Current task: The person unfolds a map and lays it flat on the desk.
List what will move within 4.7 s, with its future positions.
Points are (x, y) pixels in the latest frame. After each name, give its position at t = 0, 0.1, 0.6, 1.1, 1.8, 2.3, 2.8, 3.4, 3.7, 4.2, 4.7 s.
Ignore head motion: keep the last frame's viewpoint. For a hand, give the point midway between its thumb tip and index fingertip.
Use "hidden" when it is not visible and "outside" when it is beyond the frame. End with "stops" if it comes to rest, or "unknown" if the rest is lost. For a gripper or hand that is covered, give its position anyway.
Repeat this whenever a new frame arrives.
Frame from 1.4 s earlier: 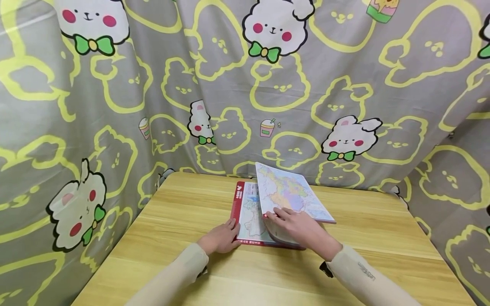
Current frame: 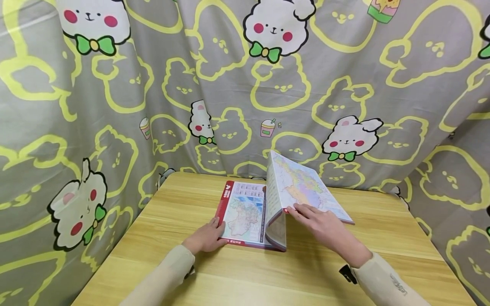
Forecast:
left hand: (226, 234) (225, 234) (217, 233) (210, 232) (204, 231) (201, 230) (198, 229) (194, 227) stops
right hand: (296, 216) (298, 215) (305, 215) (314, 215) (324, 219) (330, 223) (333, 228) (333, 239) (326, 240) (323, 246) (327, 248)

